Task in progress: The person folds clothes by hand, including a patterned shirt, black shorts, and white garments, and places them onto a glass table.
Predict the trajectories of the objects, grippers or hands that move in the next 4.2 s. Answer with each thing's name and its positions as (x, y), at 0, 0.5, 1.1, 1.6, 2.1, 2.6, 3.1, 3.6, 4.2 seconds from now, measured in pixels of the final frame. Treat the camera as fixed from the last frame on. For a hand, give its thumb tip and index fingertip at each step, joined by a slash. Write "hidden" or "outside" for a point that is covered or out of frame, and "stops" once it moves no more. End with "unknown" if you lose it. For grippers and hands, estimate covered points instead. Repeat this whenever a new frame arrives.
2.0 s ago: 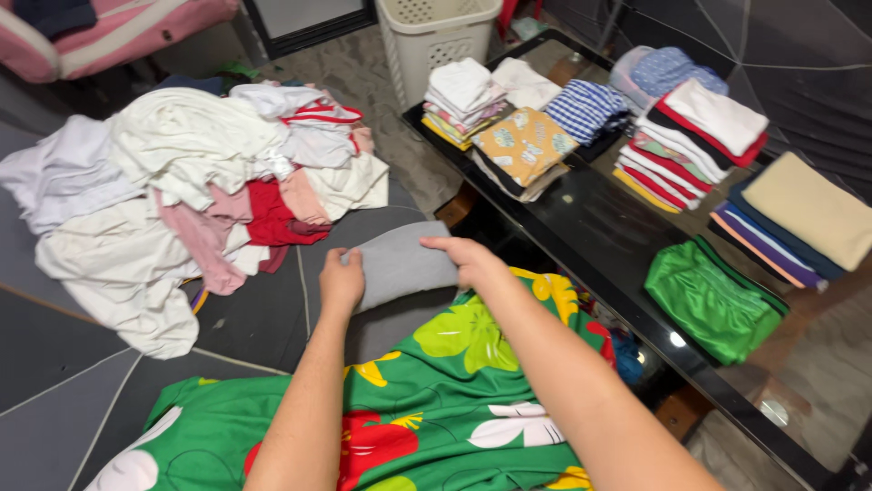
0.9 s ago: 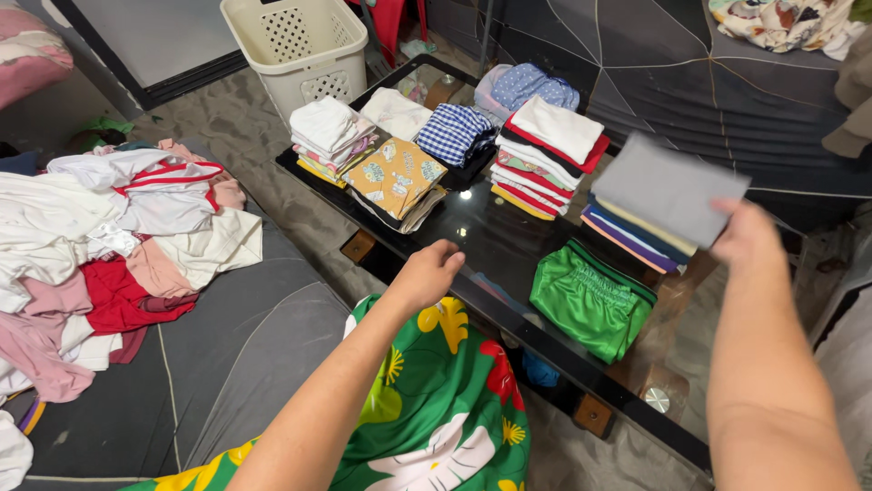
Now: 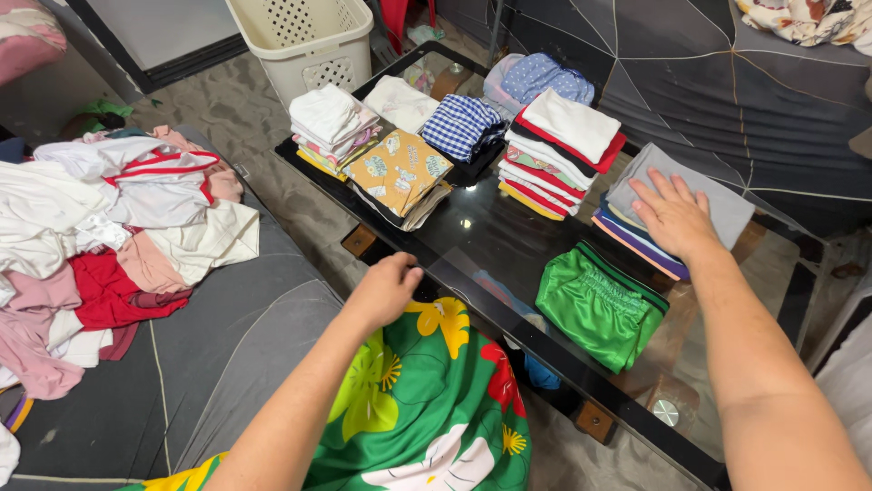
white garment with faint dots: (44, 214) (44, 214) (44, 214) (44, 214) (34, 294) (188, 376) (180, 380) (225, 372) (218, 383)
left hand: (418, 271)/(413, 260) (294, 291)/(287, 279) outside outside outside (82, 441)/(32, 467) (7, 444)/(31, 439) (18, 451)/outside outside
right hand: (635, 205)/(631, 181) (570, 220)/(575, 195) (228, 308)/(216, 281) (11, 267)/(21, 251) outside (156, 387)/(195, 380) (175, 367)/(177, 352) (256, 341)/(271, 329) (225, 328)/(219, 329)

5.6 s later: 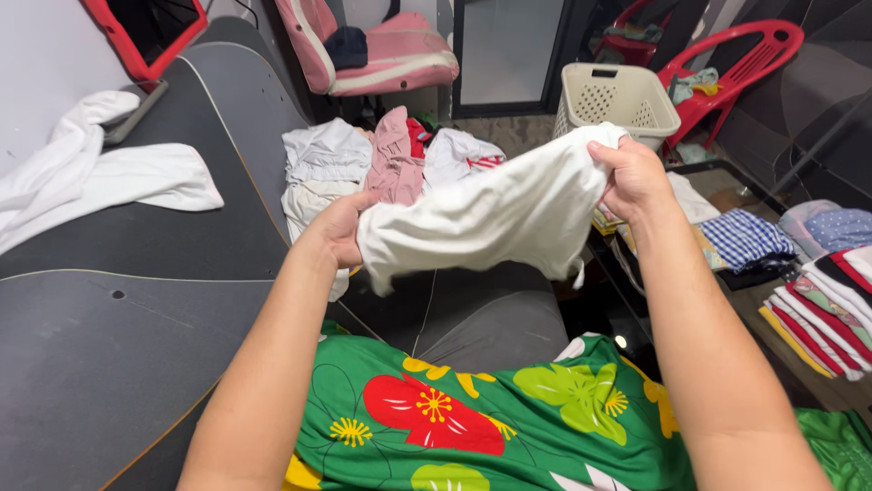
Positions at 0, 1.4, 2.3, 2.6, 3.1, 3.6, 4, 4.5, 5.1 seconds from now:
white garment with faint dots: (490, 218) (481, 215) (475, 242) (486, 248) (531, 277) (537, 268) (471, 233) (539, 238) (517, 236)
left hand: (376, 190)/(403, 199) (336, 127)/(341, 126) (335, 176)/(332, 175) (317, 175)/(317, 168) (478, 112)/(479, 110) (499, 145)/(499, 147) (440, 137)/(435, 144) (465, 162)/(462, 156) (474, 264)/(472, 268)
right hand: (594, 144)/(587, 132) (641, 144)/(634, 136) (635, 197)/(638, 192) (669, 196)/(671, 193) (565, 133)/(574, 108) (509, 151)/(512, 116) (562, 253)/(560, 247) (616, 162)/(623, 139) (507, 148)/(498, 152)

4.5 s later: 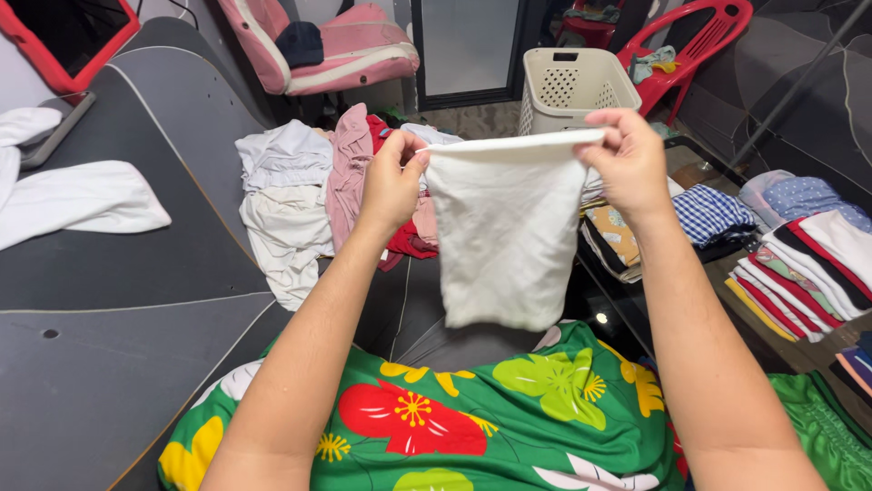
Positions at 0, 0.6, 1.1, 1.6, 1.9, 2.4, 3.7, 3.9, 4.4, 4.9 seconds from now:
white garment with faint dots: (507, 229) (485, 225) (431, 278) (438, 279) (437, 278) (437, 276) (451, 296) (449, 293) (445, 286) (445, 286)
left hand: (426, 155)/(423, 148) (445, 258)/(443, 263) (383, 311)/(352, 319) (382, 308)/(373, 317) (394, 311)/(374, 318) (399, 320)/(373, 319) (389, 319)/(361, 307) (392, 284)/(373, 264) (398, 272)/(382, 255) (419, 280)/(399, 255)
right hand: (580, 147)/(585, 122) (471, 136)/(462, 140) (451, 262)/(447, 246) (513, 306)/(529, 291) (514, 290)/(519, 281) (510, 280)/(520, 289) (528, 291)/(535, 286) (507, 256)/(518, 237) (504, 233)/(502, 222) (465, 271)/(468, 245)

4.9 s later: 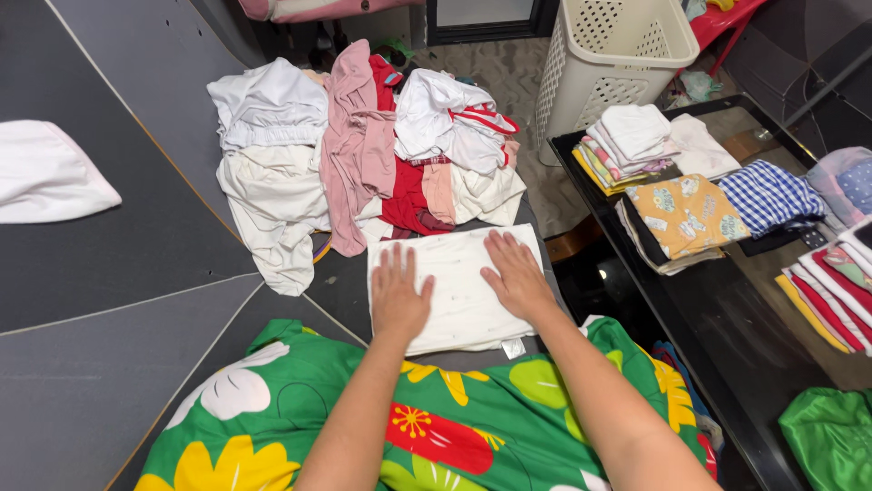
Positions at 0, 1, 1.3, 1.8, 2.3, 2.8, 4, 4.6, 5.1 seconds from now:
white garment with faint dots: (458, 291) (469, 305) (472, 299) (476, 299) (467, 302) (465, 303) (478, 296) (466, 298) (462, 295)
left hand: (430, 278)/(407, 247) (436, 316)/(432, 304) (470, 346)/(468, 312) (465, 342)/(478, 324) (448, 269)/(442, 262) (450, 257)/(445, 253) (458, 243)/(449, 239) (448, 293)/(457, 275) (410, 316)/(413, 300)
right hand: (484, 271)/(489, 239) (524, 306)/(525, 300) (526, 308)/(529, 301) (503, 354)/(512, 333) (499, 329)/(494, 321) (480, 295)/(478, 286) (402, 344)/(401, 311) (496, 292)/(497, 279) (469, 321)/(489, 263)

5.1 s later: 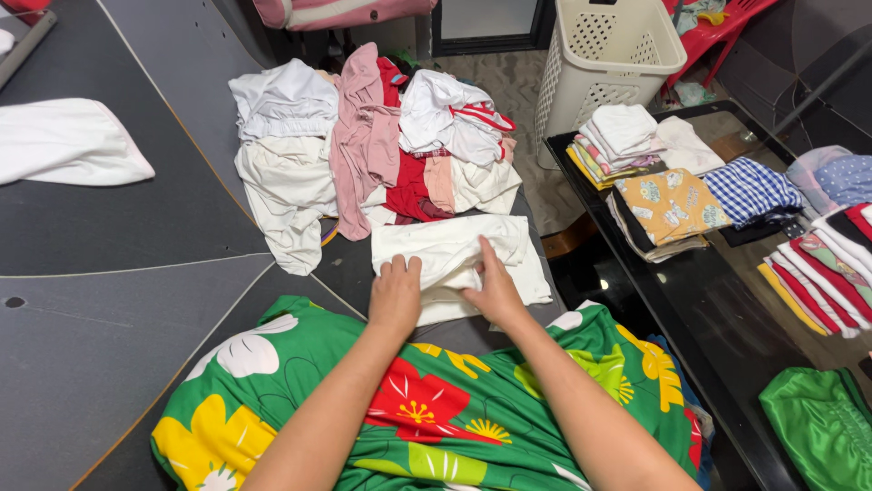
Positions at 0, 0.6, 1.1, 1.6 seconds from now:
left hand: (411, 286)/(413, 270) (410, 312)/(405, 300) (412, 317)/(412, 308) (430, 318)/(419, 301)
right hand: (465, 293)/(484, 239) (498, 257)/(507, 262) (548, 288)/(552, 279) (550, 256)/(555, 258)

